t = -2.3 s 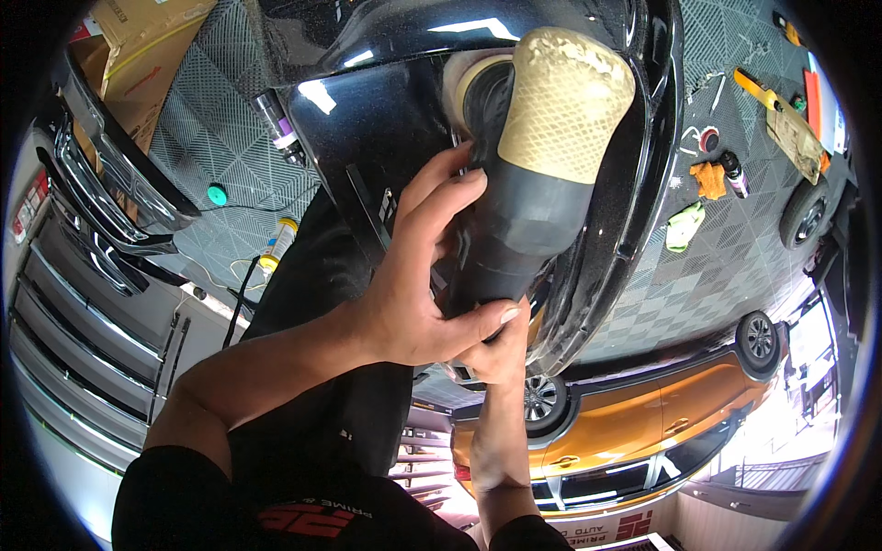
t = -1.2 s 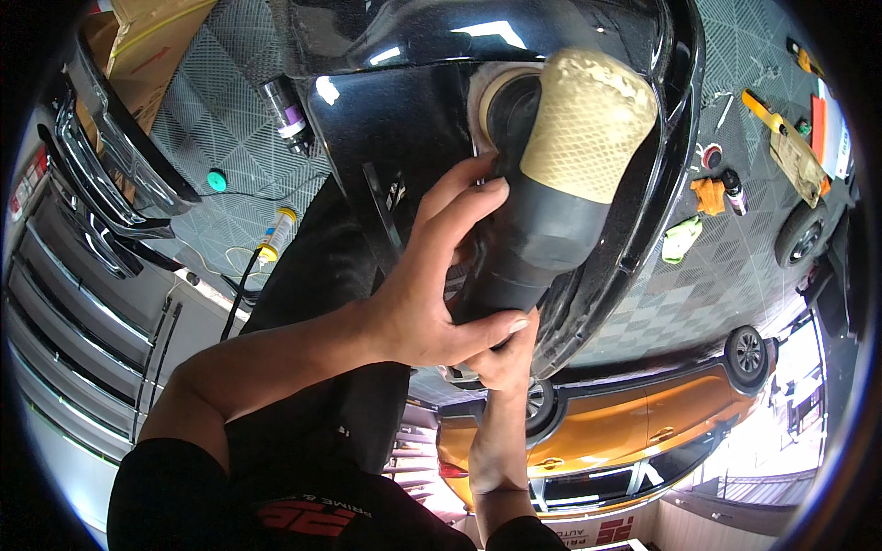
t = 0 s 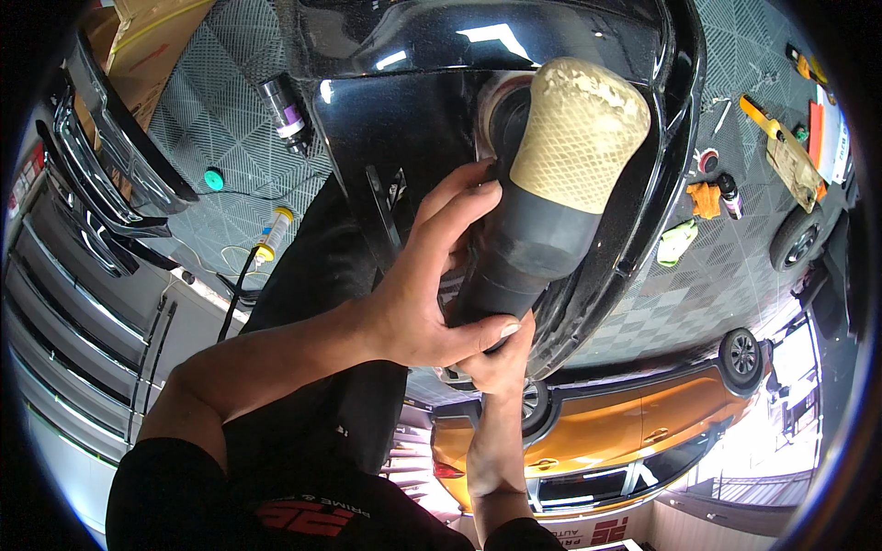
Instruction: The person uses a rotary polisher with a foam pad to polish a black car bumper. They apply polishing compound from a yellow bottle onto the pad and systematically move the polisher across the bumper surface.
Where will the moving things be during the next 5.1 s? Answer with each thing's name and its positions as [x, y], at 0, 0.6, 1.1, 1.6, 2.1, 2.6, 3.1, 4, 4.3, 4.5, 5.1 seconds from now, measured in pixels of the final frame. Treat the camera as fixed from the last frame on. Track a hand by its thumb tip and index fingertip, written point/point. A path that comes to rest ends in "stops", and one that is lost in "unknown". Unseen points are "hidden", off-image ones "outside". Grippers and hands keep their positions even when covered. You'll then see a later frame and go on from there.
black rotary polisher with gold head and wool pad: [542, 216] [536, 214] [547, 247] [561, 255] [530, 264] [532, 260] [544, 259] [557, 257] stops
left hand: [500, 325]/[490, 184] [501, 324]/[487, 185] [506, 345]/[512, 224] [438, 159]/[490, 118] [379, 135]/[444, 104] [482, 65]/[625, 88] [489, 62]/[635, 93] [489, 62]/[635, 97] stops
right hand: [449, 338]/[477, 272] [451, 339]/[481, 270] [460, 351]/[483, 296] [474, 354]/[487, 314] [464, 369]/[482, 309] [470, 361]/[489, 305] [475, 360]/[489, 308] stops

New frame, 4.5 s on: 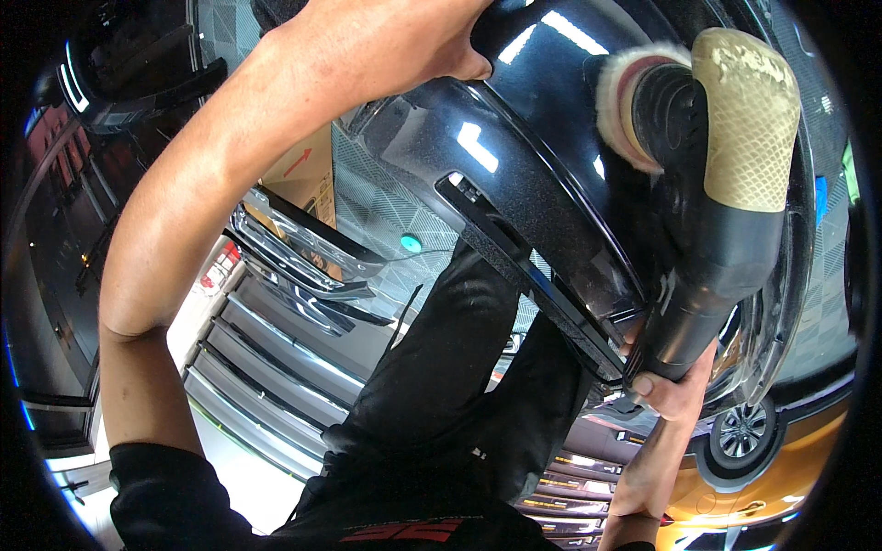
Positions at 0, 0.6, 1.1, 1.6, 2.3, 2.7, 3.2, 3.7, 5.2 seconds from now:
black rotary polisher with gold head and wool pad: [719, 220] [721, 217] [723, 214] [722, 210] [683, 192] [637, 146] [643, 139] [649, 133] [543, 201]
left hand: [464, 39]/outside [462, 38]/outside [461, 32]/outside [452, 31]/outside [371, 91]/[433, 69] [649, 313]/[653, 221] [637, 306]/[649, 208] [646, 300]/[651, 200] [575, 331]/[577, 259]
right hand: [633, 385]/[658, 308] [635, 383]/[655, 313] [639, 380]/[655, 311] [638, 378]/[654, 311] [626, 370]/[645, 298] [612, 360]/[636, 258] [617, 355]/[642, 258] [627, 356]/[647, 256] [524, 359]/[571, 275]

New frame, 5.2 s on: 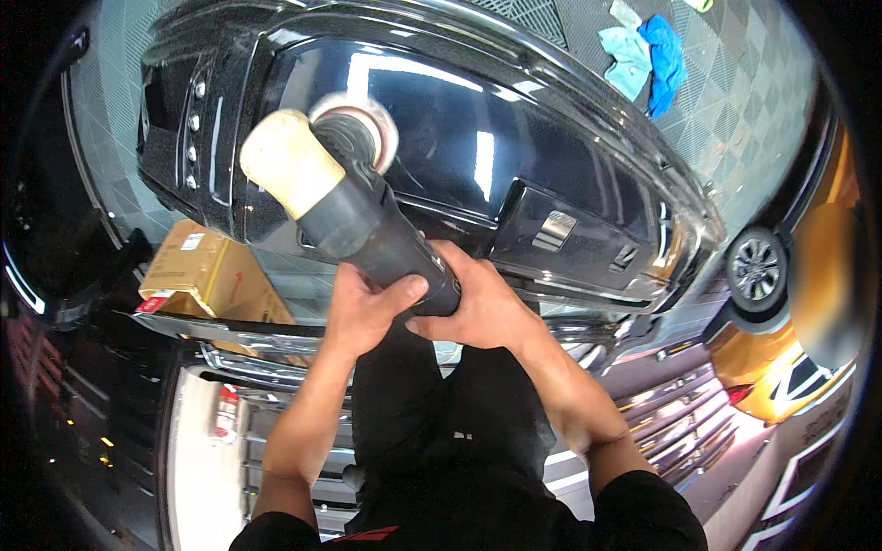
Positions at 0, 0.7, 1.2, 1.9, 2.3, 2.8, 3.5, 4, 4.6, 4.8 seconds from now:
black rotary polisher with gold head and wool pad: [353, 214] [474, 223] [382, 237] [622, 339] [703, 382] [713, 472] outside hidden hidden hidden
left hand: [421, 281]/[408, 234] [511, 303]/[495, 260] [434, 290]/[423, 259] [599, 368]/[615, 331] [562, 343]/[573, 308] [709, 454]/[741, 429] unknown
right hand: [415, 325]/[419, 248] [472, 347]/[483, 280] [416, 368]/[429, 288] [622, 430]/[599, 388] [684, 442]/[674, 405] [672, 510]/[675, 466] outside unknown

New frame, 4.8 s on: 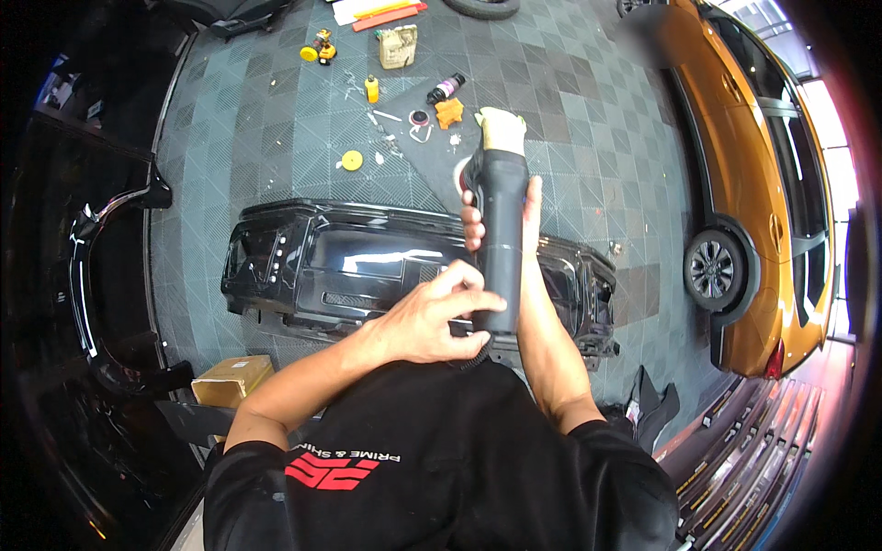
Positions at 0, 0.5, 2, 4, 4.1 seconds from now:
black rotary polisher with gold head and wool pad: [500, 214] [509, 218] [513, 213] [471, 246] [475, 249]
left hand: [483, 340]/[500, 304] [423, 156]/[446, 155] [432, 150]/[465, 138] [527, 315]/[508, 282] [531, 322]/[511, 287]
right hand: [543, 178]/[470, 196] [561, 199]/[471, 226] [567, 195]/[473, 221] [508, 222]/[448, 264] [510, 226]/[449, 269]

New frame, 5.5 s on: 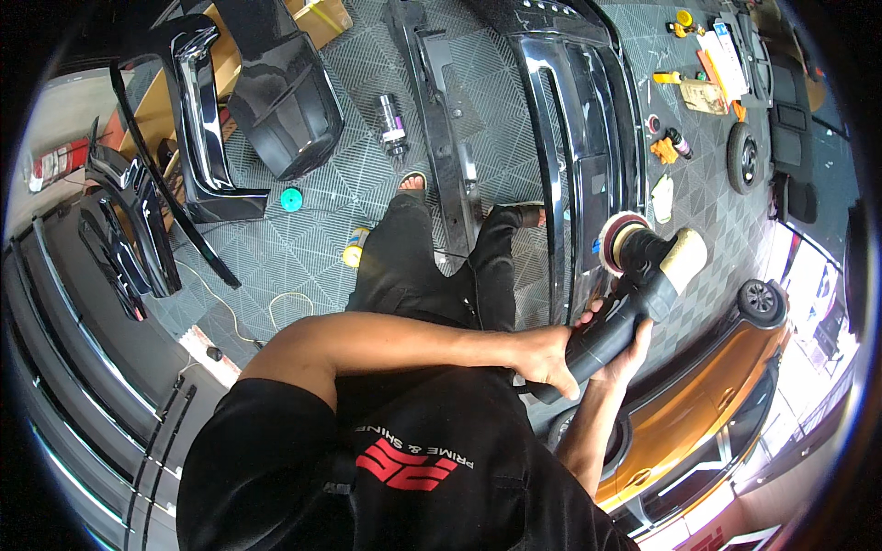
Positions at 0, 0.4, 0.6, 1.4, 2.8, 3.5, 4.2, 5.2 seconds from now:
black rotary polisher with gold head and wool pad: [627, 306] [626, 316] [621, 310] [457, 228] [539, 235] [636, 312] [551, 294] [537, 297]
yellow polishing compound bottle with white label: [356, 247] [356, 247] [356, 247] [356, 247] [327, 271] outside [718, 125] [709, 59]
left hand: [567, 396]/[570, 368] [563, 411]/[561, 381] [563, 406]/[556, 379] [391, 144]/[366, 148] [330, 278]/[325, 276] unknown
right hand: [654, 322]/[615, 285] [648, 335]/[611, 289] [640, 326]/[605, 285] [479, 236]/[461, 245] [578, 285]/[529, 248] [666, 303]/[638, 267] [597, 263]/[538, 257] [585, 259]/[526, 267]

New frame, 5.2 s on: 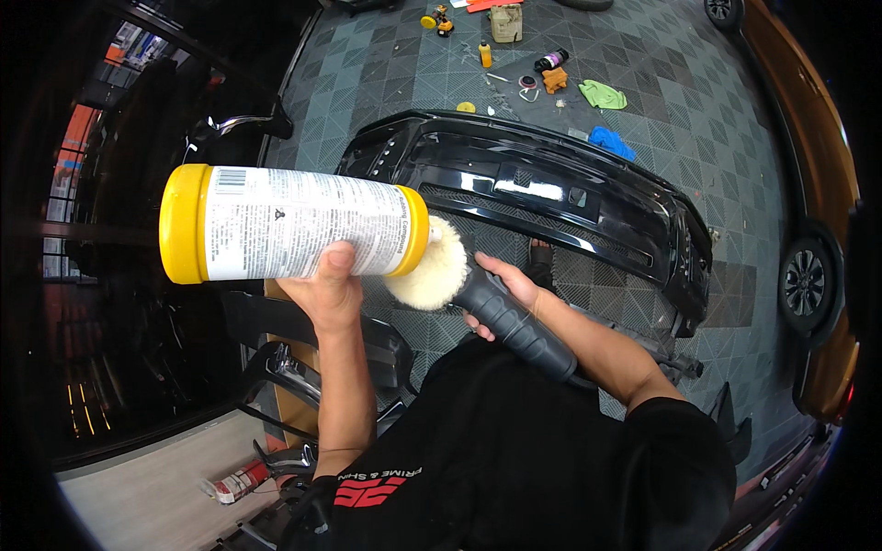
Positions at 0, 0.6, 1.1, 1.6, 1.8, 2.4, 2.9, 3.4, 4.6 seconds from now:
yellow polishing compound bottle with white label: [294, 225] [289, 283] [279, 308] [269, 304] [274, 294] [260, 260] [270, 245] [280, 263] [274, 305]
left hand: [342, 247]/[297, 193] [341, 311]/[279, 232] [313, 327]/[263, 264] [296, 313]/[259, 269] [295, 308]/[265, 269] [291, 280]/[261, 237] [307, 266]/[272, 224] [324, 287]/[278, 236] [309, 324]/[260, 275]

